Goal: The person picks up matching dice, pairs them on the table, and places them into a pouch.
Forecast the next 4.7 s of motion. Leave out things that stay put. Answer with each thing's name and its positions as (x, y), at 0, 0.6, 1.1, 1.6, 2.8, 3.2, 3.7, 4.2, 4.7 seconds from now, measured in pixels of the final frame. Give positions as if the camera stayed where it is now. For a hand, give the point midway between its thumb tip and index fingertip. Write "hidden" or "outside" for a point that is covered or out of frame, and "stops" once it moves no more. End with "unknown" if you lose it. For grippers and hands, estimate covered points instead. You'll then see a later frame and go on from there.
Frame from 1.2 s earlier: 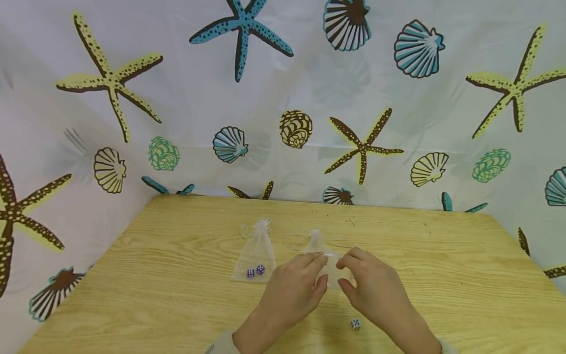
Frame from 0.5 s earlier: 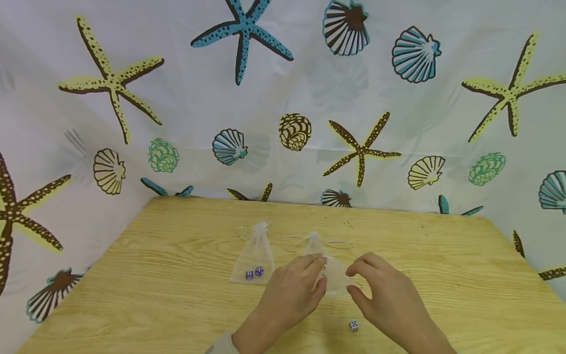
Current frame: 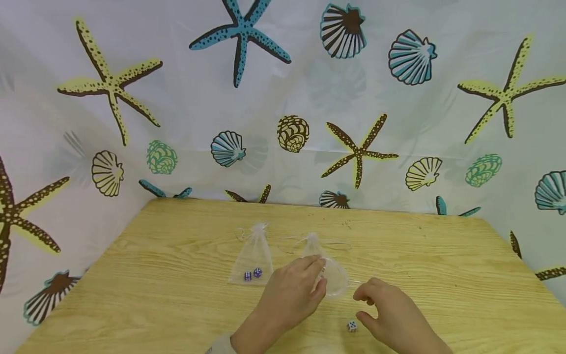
white die with blue pips: (352, 325) (350, 327) (351, 325) (354, 321) (336, 279) (334, 284) (331, 271) (332, 274) (334, 279)
right hand: (333, 296) (327, 307) (328, 311) (330, 310) (312, 271) (312, 276) (319, 272) (320, 269) (327, 258)

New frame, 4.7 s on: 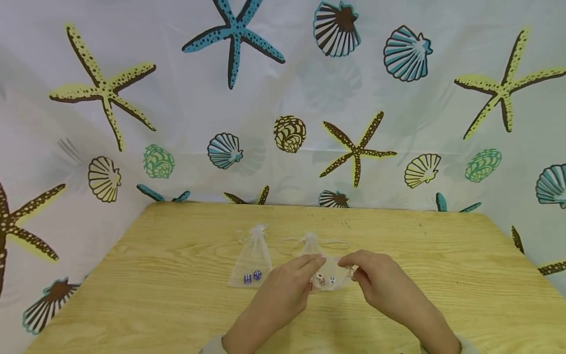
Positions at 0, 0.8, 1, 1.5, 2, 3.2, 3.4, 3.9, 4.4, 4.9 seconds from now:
white die with blue pips: (333, 280) (332, 294) (332, 293) (333, 293) (329, 299) (331, 316) (333, 298) (367, 316) (370, 291) (369, 287)
sheer white drawstring pouch: (331, 277) (333, 284) (334, 283) (334, 284) (330, 289) (326, 298) (331, 288) (365, 296) (371, 272) (366, 265)
left hand: (299, 260) (290, 255) (290, 256) (285, 261) (266, 270) (264, 260) (273, 262) (301, 260) (313, 241) (309, 233)
right hand: (326, 259) (333, 252) (336, 249) (341, 254) (343, 263) (351, 260) (359, 261) (389, 253) (391, 235) (379, 227)

